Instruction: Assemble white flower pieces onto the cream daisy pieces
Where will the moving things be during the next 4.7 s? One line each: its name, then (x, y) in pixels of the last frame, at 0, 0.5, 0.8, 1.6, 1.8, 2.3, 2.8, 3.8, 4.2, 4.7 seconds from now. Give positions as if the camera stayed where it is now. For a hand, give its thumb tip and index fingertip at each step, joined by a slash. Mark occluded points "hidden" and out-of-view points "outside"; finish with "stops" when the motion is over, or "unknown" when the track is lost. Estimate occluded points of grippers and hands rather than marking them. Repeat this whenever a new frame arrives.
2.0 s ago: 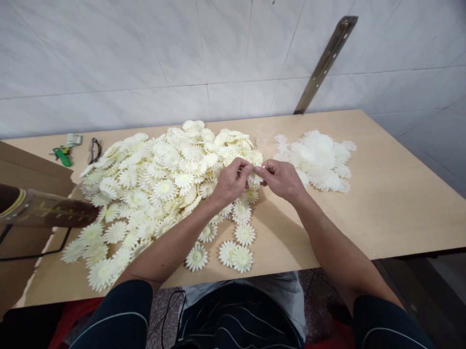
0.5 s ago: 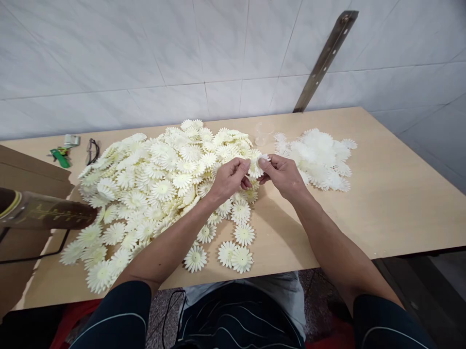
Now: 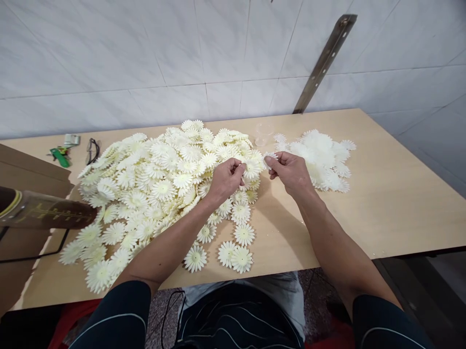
cream daisy piece stack: (252, 168) (250, 170) (250, 176) (251, 180) (251, 181) (250, 181) (250, 181) (250, 183) (252, 182) (251, 177)
thin white flower piece: (268, 163) (265, 163) (264, 165) (256, 165) (254, 167) (253, 168) (254, 169) (255, 173) (259, 164) (272, 155)
left hand: (247, 164)/(244, 171) (244, 164)/(240, 170) (244, 173)/(241, 165) (258, 167)/(252, 177) (255, 168)/(251, 177) (252, 171)/(248, 177) (253, 174)/(249, 179) (255, 171)/(249, 177) (252, 171)/(249, 176) (253, 166)/(247, 173)
right hand: (261, 156)/(269, 166) (266, 153)/(269, 172) (264, 155)/(266, 172) (259, 157)/(264, 177) (258, 158)/(262, 177) (255, 161)/(259, 177) (255, 162)/(253, 174) (253, 161)/(251, 171) (262, 154)/(257, 166) (270, 151)/(276, 152)

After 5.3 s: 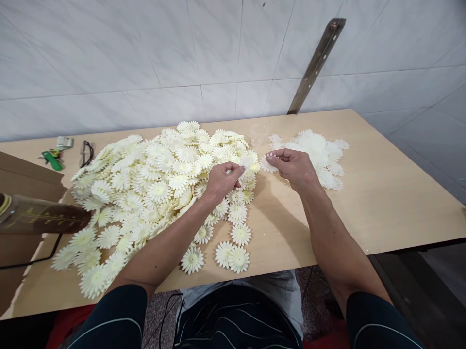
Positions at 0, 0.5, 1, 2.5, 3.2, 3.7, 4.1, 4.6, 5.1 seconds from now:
thin white flower piece: (268, 163) (291, 153) hidden hidden hidden hidden hidden hidden hidden
thin white flower piece: (248, 162) (250, 166) (250, 170) (252, 168) (315, 149) hidden hidden hidden hidden
left hand: (247, 167)/(243, 174) (244, 169)/(244, 174) (245, 170)/(246, 173) (256, 162)/(245, 174) (250, 170)/(243, 163) (250, 163)/(242, 170) (250, 168)/(244, 173) (245, 169)/(245, 176) (245, 169)/(244, 177)
right hand: (262, 157)/(267, 158) (293, 147)/(295, 147) (246, 166)/(249, 172) (254, 156)/(258, 172) (315, 143)/(315, 145) (280, 167)/(288, 177) (289, 154)/(294, 163) (242, 169)/(255, 177) (242, 167)/(262, 180)

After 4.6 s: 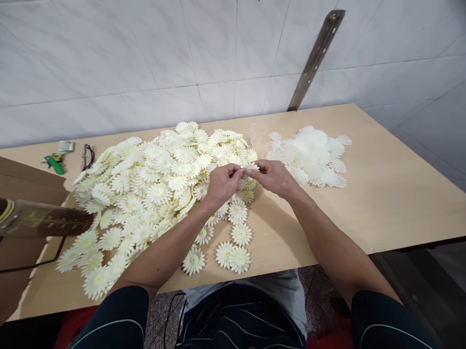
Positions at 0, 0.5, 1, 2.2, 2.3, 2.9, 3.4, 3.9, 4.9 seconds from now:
cream daisy piece stack: (248, 177) (247, 178) (246, 174) (246, 168) (246, 168) (242, 167) (246, 171) (247, 177) (245, 168)
thin white flower piece: hidden hidden hidden (253, 164) (254, 163) (278, 148) hidden hidden hidden
left hand: (245, 169)/(245, 176) (244, 169)/(243, 177) (248, 163)/(240, 172) (250, 159)/(237, 172) (249, 159)/(237, 172) (241, 157)/(233, 168) (246, 162)/(242, 172) (244, 166)/(243, 172) (252, 161)/(243, 165)
right hand: (241, 168)/(255, 176) (242, 166)/(262, 179) (237, 174)/(252, 182) (253, 161)/(253, 159) (253, 163)/(255, 158) (282, 147)/(283, 145) (251, 159)/(252, 166) (240, 166)/(259, 177) (247, 159)/(249, 176)

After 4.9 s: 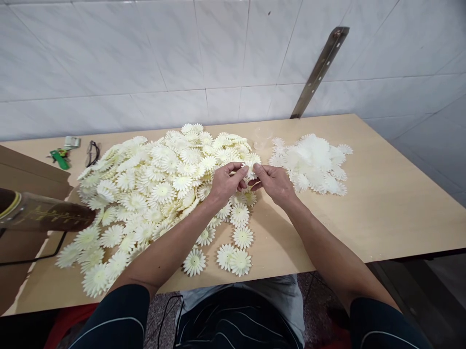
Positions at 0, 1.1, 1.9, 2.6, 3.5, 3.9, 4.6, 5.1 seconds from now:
thin white flower piece: hidden (252, 168) (270, 154) (312, 148) hidden hidden hidden hidden
left hand: (256, 165)/(247, 169) (254, 172)/(249, 163) (246, 172)/(243, 169) (248, 172)/(246, 171) (249, 166)/(247, 171) (248, 158)/(245, 172) (258, 171)/(249, 171) (248, 170)/(245, 173)
right hand: (251, 163)/(252, 180) (253, 165)/(254, 171) (270, 154)/(274, 161) (302, 147)/(303, 142) (245, 168)/(263, 182) (247, 164)/(259, 183) (255, 158)/(264, 181) (256, 160)/(261, 165)

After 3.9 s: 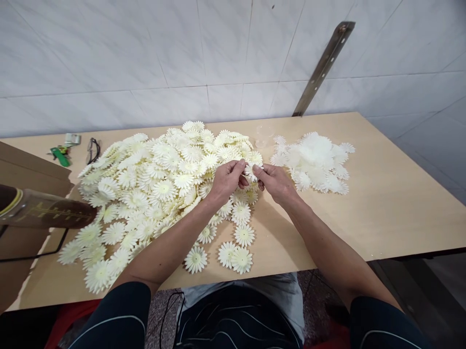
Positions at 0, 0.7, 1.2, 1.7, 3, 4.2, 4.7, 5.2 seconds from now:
thin white flower piece: hidden (259, 166) (265, 163) (263, 165) (265, 165) (323, 148) hidden hidden
left hand: (250, 156)/(247, 170) (260, 169)/(251, 169) (250, 168)/(247, 171) (247, 171)/(251, 166) (256, 168)/(252, 171) (253, 175)/(249, 167) (255, 168)/(246, 171) (250, 166)/(249, 171)
right hand: (249, 162)/(260, 181) (257, 155)/(266, 179) (259, 158)/(262, 163) (255, 164)/(263, 163) (261, 160)/(266, 161) (329, 139)/(338, 134) (250, 168)/(260, 178) (247, 166)/(266, 181)

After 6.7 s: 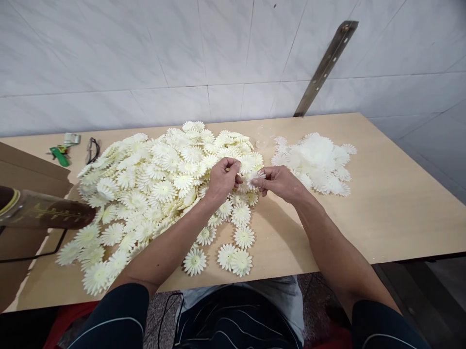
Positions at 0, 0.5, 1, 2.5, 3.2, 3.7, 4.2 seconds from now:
cream daisy piece stack: (247, 169) (248, 169) (251, 172) (247, 170) (249, 176) stops
thin white flower piece: (256, 179) (262, 173) (323, 149) hidden hidden hidden hidden
thin white flower piece: hidden hidden hidden (264, 170) (318, 150) hidden hidden
left hand: (242, 163)/(239, 166) (240, 162)/(239, 166) (248, 165)/(243, 169) (242, 159)/(237, 164) (250, 167)/(248, 170) stops
right hand: (247, 182)/(258, 187) (257, 173)/(262, 177) (319, 141)/(327, 139) (260, 168)/(272, 179) (251, 167)/(263, 178) (247, 171)/(265, 181) (246, 173)/(260, 183)

